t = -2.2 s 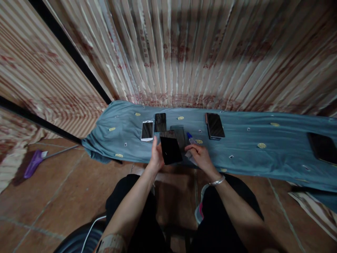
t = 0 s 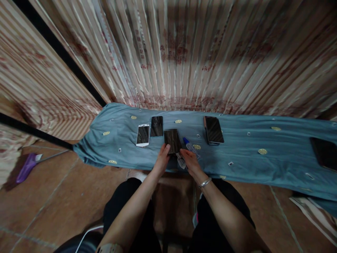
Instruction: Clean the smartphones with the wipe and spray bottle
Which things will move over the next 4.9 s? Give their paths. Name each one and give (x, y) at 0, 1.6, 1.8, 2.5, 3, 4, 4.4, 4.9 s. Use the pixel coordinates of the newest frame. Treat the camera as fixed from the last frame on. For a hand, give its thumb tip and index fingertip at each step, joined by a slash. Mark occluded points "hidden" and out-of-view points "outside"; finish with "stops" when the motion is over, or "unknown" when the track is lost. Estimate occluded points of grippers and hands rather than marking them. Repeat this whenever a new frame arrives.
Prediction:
black smartphone: (172, 141) (174, 140) (174, 140) (175, 139) (173, 139) (181, 155) (180, 152) (179, 155)
clear phone case: hidden hidden (173, 137) (174, 140) (172, 139) (181, 154) (179, 151) (178, 154)
white wipe: (181, 162) (184, 162) (186, 162) (188, 167) (186, 168) (196, 158) (192, 161) (195, 158)
left hand: (169, 144)/(170, 141) (170, 141)/(171, 139) (169, 141)/(169, 141) (169, 144)/(170, 141) (167, 143)/(167, 139) (175, 156)/(175, 151) (173, 155)/(174, 149) (173, 159)/(174, 151)
right hand: (179, 148)/(178, 153) (180, 149)/(180, 156) (180, 149)/(181, 156) (180, 152)/(178, 160) (177, 153)/(178, 162) (193, 141)/(199, 152) (188, 145)/(194, 154) (192, 140)/(194, 150)

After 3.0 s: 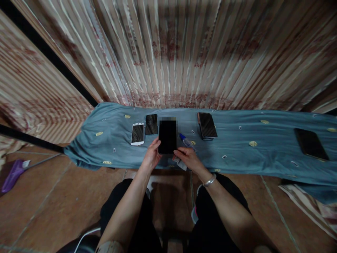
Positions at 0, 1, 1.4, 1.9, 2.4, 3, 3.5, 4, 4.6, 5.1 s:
black smartphone: (167, 136) (177, 152) (176, 150) (175, 153) (176, 156) (166, 142) (175, 138) (212, 129) (208, 125) (207, 125)
clear phone case: (167, 136) (177, 151) (175, 149) (174, 151) (175, 154) (166, 140) (174, 136) hidden hidden hidden
white wipe: (181, 164) (191, 154) (188, 157) (190, 153) (189, 152) (183, 168) (202, 158) (218, 148) (218, 144) (218, 144)
left hand: (162, 141)/(162, 137) (170, 153)/(170, 148) (168, 152)/(170, 147) (168, 156)/(170, 148) (169, 159)/(170, 150) (162, 147)/(161, 142) (174, 145)/(173, 138) (190, 145)/(185, 138) (186, 146)/(181, 138) (184, 147)/(179, 138)
right hand: (172, 150)/(173, 159) (187, 138)/(193, 147) (183, 141)/(189, 150) (187, 137)/(189, 146) (187, 138)/(189, 147) (171, 155)/(172, 163) unknown

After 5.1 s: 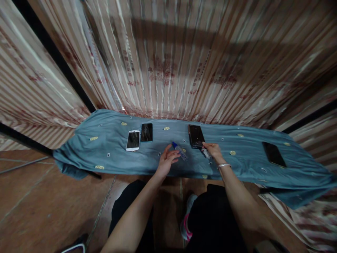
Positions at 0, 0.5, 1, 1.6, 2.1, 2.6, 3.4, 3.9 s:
white wipe: (206, 153) (201, 155) (172, 159) (159, 158) (161, 158) (164, 157) (161, 156) (159, 152)
left hand: (177, 153)/(172, 145) (179, 154)/(175, 149) (174, 156)/(173, 153) (160, 153)/(161, 158) (162, 158)/(160, 162) (161, 157)/(161, 159) (156, 155)/(158, 154) (157, 151)/(157, 149)
right hand: (200, 143)/(203, 148) (198, 145)/(197, 148) (176, 157)/(173, 146) (161, 162)/(159, 158) (160, 161)/(160, 160) (170, 155)/(169, 156) (178, 149)/(179, 145) (178, 149)/(174, 151)

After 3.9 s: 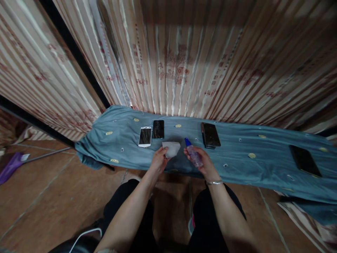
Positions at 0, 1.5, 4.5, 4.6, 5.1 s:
white wipe: (171, 149) (180, 147) (188, 146) (188, 146) (188, 134)
blue-purple gradient smartphone: (158, 129) (158, 129) (170, 143) (171, 147) (177, 148)
left hand: (169, 148)/(170, 146) (181, 152)/(182, 145) (172, 148)/(166, 140) (171, 150)/(170, 144) (172, 150)/(175, 147)
right hand: (191, 147)/(187, 149) (186, 155)/(184, 143) (192, 144)/(192, 144) (192, 144)/(192, 144) (188, 136)/(184, 133)

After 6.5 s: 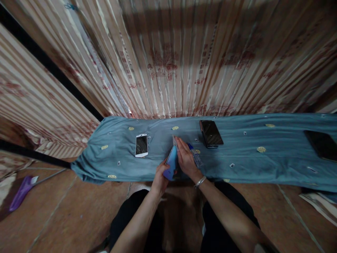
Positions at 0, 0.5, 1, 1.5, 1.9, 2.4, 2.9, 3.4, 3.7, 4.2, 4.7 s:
white wipe: (175, 141) (176, 140) (172, 141) (178, 144) (181, 146) (179, 147) (175, 146) (173, 147) (171, 150) (162, 162) (160, 171)
blue-purple gradient smartphone: (171, 162) (170, 158) (168, 160) (168, 157) (169, 156) (169, 155) (168, 156) (169, 158) (169, 160) (168, 156) (161, 154)
left hand: (170, 165)/(172, 158) (165, 162)/(168, 158) (166, 161)/(168, 157) (164, 162)/(167, 156) (165, 159)/(167, 156) (164, 159)/(165, 157) (163, 158)/(165, 157) (159, 155)/(172, 154) (160, 153)/(172, 153) (156, 153)/(166, 158) (152, 152)/(165, 156)
right hand: (179, 150)/(175, 137) (180, 150)/(174, 139) (177, 156)/(170, 144) (178, 149)/(175, 140) (180, 148)/(177, 148) (181, 151)/(176, 144) (178, 153)/(172, 144) (176, 155)/(169, 145) (175, 156)/(167, 146) (167, 169)/(157, 161) (166, 177)/(155, 173)

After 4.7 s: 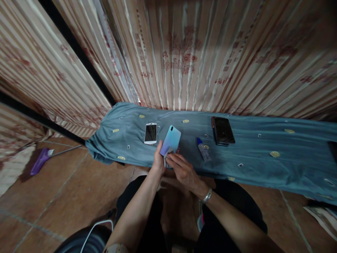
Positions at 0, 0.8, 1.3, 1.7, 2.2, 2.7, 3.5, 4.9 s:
white wipe: (168, 158) (178, 144) (182, 141) (185, 138) (183, 138) (188, 136) (174, 149) (180, 145)
blue-purple gradient smartphone: (170, 143) (175, 147) (178, 150) (180, 154) (179, 153) (181, 153) (175, 147) (177, 140)
left hand: (161, 140)/(174, 145) (168, 145)/(176, 144) (174, 147)/(178, 148) (179, 152)/(181, 155) (178, 151)/(182, 148) (179, 152)/(182, 153) (164, 142)/(176, 145) (167, 138)/(178, 139)
right hand: (173, 165)/(163, 159) (182, 153)/(174, 143) (185, 150)/(177, 140) (190, 146)/(185, 135) (187, 148)/(180, 138) (191, 144)/(187, 134) (177, 157)/(169, 146) (179, 153)/(175, 143)

